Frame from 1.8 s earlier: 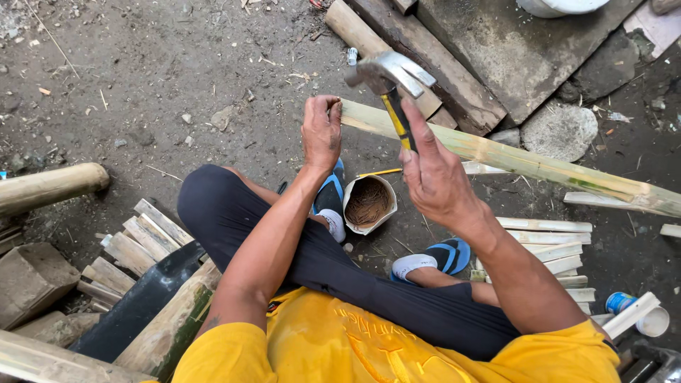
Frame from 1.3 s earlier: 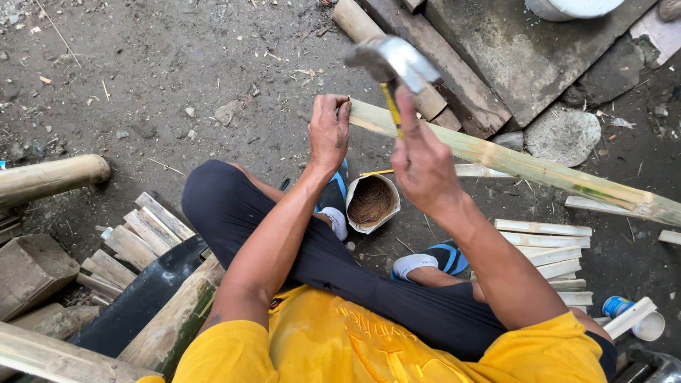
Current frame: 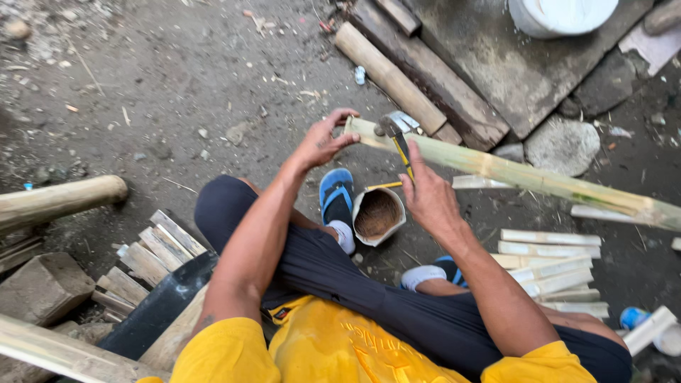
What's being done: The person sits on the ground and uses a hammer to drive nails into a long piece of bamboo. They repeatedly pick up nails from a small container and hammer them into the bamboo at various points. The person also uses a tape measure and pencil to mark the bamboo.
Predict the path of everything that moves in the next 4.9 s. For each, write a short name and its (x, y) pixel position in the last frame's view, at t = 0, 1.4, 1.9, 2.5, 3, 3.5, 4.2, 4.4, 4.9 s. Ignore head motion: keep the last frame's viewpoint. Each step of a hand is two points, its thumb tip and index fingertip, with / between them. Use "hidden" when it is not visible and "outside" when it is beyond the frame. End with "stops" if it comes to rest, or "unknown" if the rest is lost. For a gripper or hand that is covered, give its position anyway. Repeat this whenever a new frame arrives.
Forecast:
claw hammer with yellow and black handle: (403, 152) (406, 137) (404, 138) (408, 135) (405, 137) (405, 139) (407, 139) (413, 140) (392, 126)
long pale bamboo slat with short crosspieces: (521, 176) (512, 169) (509, 170) (509, 165) (508, 177) (522, 178) (531, 182) (526, 176) (511, 172)
left hand: (357, 136)/(356, 114) (364, 144)/(357, 123) (360, 151)/(355, 119) (359, 147)/(356, 122) (358, 146)/(355, 119) (358, 145)/(355, 121) (369, 137)/(358, 120) stops
right hand: (404, 174)/(416, 129) (405, 161)/(413, 130) (403, 162)/(414, 131) (404, 161)/(414, 131) (400, 163)/(413, 134) (399, 161)/(414, 133) (401, 159)/(415, 129) (412, 159)/(420, 125) (402, 162)/(405, 114)

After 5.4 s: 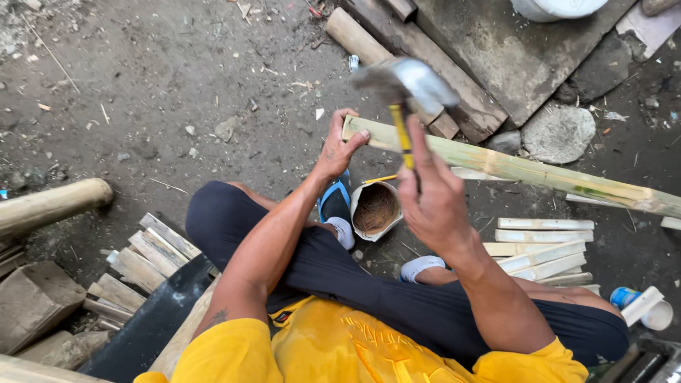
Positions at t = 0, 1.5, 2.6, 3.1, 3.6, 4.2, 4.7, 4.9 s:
claw hammer with yellow and black handle: (402, 128) (374, 139) (454, 104) (458, 103) (446, 109) (440, 113) (402, 146) (404, 150)
long pale bamboo slat with short crosspieces: (516, 169) (522, 178) (532, 180) (532, 180) (532, 180) (532, 180) (523, 175) (523, 174)
left hand: (366, 135)/(355, 117) (373, 140)/(353, 104) (379, 229)/(374, 228) (377, 225)/(374, 223) (386, 195)/(391, 196) (354, 129)/(354, 123) stops
right hand: (408, 175)/(421, 131) (389, 170)/(387, 126) (448, 123)/(461, 94) (450, 121)/(464, 94) (440, 126)/(453, 99) (434, 129)/(449, 98) (411, 179)/(421, 134) (411, 189)/(422, 149)

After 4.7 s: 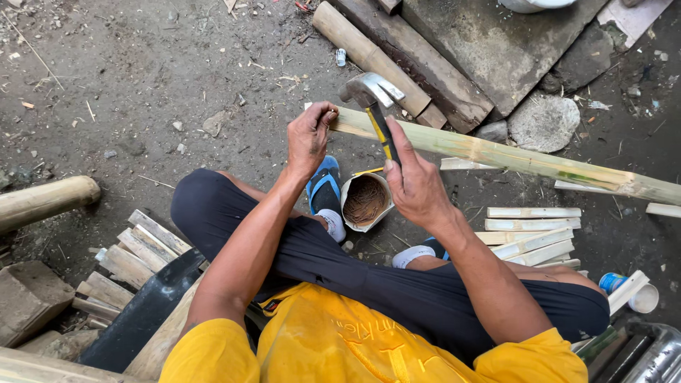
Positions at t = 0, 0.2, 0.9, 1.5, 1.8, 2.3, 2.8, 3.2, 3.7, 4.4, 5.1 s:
claw hammer with yellow and black handle: (381, 128) (381, 129) (390, 126) (420, 146) (353, 134) (386, 125) (409, 122) (389, 125) (582, 189) (555, 251) (483, 227)
long pale bamboo slat with short crosspieces: (511, 157) (510, 156) (513, 158) (519, 165) (509, 161) (512, 161) (510, 161) (507, 158) (566, 203) (546, 240) (436, 154)
left hand: (334, 111)/(335, 106) (336, 113)/(336, 106) (338, 114)/(338, 108) (360, 129)/(341, 106) (362, 128)/(342, 105) (362, 134)/(344, 106) (360, 135)/(337, 97) (359, 135)/(331, 92) (432, 172)/(443, 129) (489, 200)/(468, 214) (386, 98)/(395, 85)
right hand: (392, 161)/(398, 114) (392, 169)/(397, 127) (394, 167)/(401, 122) (424, 180)/(450, 142) (375, 167)/(371, 124) (398, 163)/(401, 122) (401, 170)/(416, 137) (386, 160)/(391, 121) (542, 182)/(544, 184) (543, 240)/(533, 233) (459, 215)/(455, 222)

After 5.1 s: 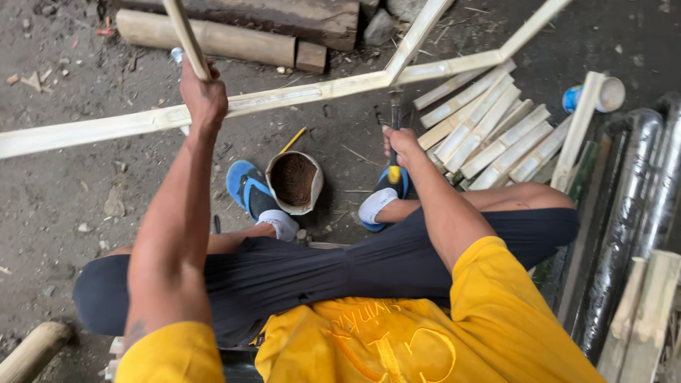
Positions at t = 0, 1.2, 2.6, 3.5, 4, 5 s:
claw hammer with yellow and black handle: (395, 133) (381, 153) stops
long pale bamboo slat with short crosspieces: (309, 93) (343, 93) stops
long green bamboo strip: (580, 186) (580, 186) (286, 50) (242, 144) (241, 108) (241, 108)
yellow pencil: (293, 139) (293, 139) hidden hidden (304, 168) (313, 125)
black and yellow tape measure: hidden hidden hidden (222, 246) (222, 246) (103, 143)
left hand: (211, 79)/(207, 60) (106, 121)/(85, 124) (255, 53)/(254, 39) (282, 133)/(284, 132) (241, 172)/(239, 165) (65, 151)/(103, 130)
right hand: (382, 127)/(383, 136) (506, 251)/(514, 251) unknown

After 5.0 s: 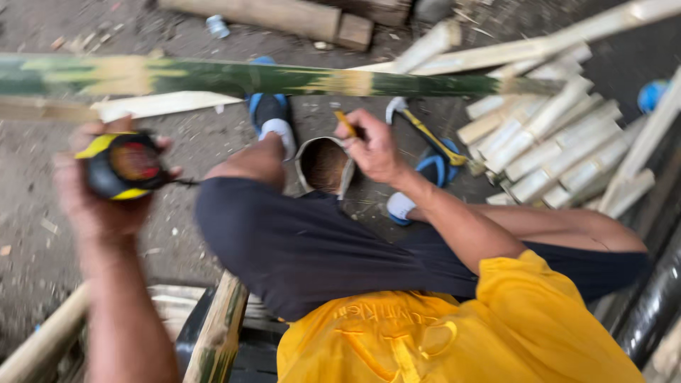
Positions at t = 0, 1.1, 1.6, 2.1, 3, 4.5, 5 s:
long green bamboo strip: (245, 78) (245, 78) (277, 100) (269, 106) (265, 111) (231, 110) (215, 93)
yellow pencil: (347, 126) (437, 141) (528, 112) (544, 111) (491, 105) (480, 112) (474, 115)
black and yellow tape measure: (123, 165) (376, 182) (275, 152) (293, 161) (299, 148) (256, 147) (186, 143)
left hand: (83, 166)/(121, 136) (410, 173)/(397, 127) (292, 131)/(271, 102) (295, 136)/(282, 123) (291, 112)/(277, 100) (263, 111)/(246, 89) (203, 94)/(189, 93)
right hand: (347, 137)/(342, 133) (387, 172)/(387, 157) (502, 115)/(500, 111) (513, 98)/(508, 103) (434, 98)/(436, 100) (432, 108)/(434, 108) (456, 105)/(458, 103)

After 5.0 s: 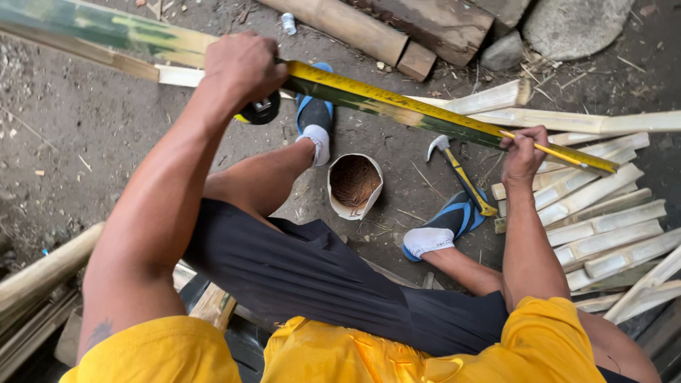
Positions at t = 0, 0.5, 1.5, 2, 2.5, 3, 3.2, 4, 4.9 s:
long green bamboo strip: (282, 72) (278, 75) (275, 70) (300, 71) (325, 89) (386, 124) (405, 131) (511, 144) (508, 135)
yellow pencil: (543, 148) (296, 121) (280, 103) (418, 183) (393, 206) stops
black and yellow tape measure: (257, 106) (268, 105) (271, 106) (278, 103) (288, 117) (374, 231) (404, 246) (400, 247) (399, 238)
left hand: (281, 66)/(268, 63) (284, 67)/(272, 63) (284, 67)/(271, 62) (299, 61)/(286, 58) (321, 87)/(314, 61) (400, 220)/(398, 211) (417, 234)/(417, 220) (432, 220)/(433, 216) (421, 216)/(420, 213)
right hand: (521, 136)/(523, 134) (322, 103)/(326, 98) (304, 89)/(308, 89) (404, 180)/(415, 185) (495, 131)/(481, 127) (519, 151)/(517, 143) (520, 156)/(523, 147) (541, 155)/(546, 148) (549, 147)/(557, 138)

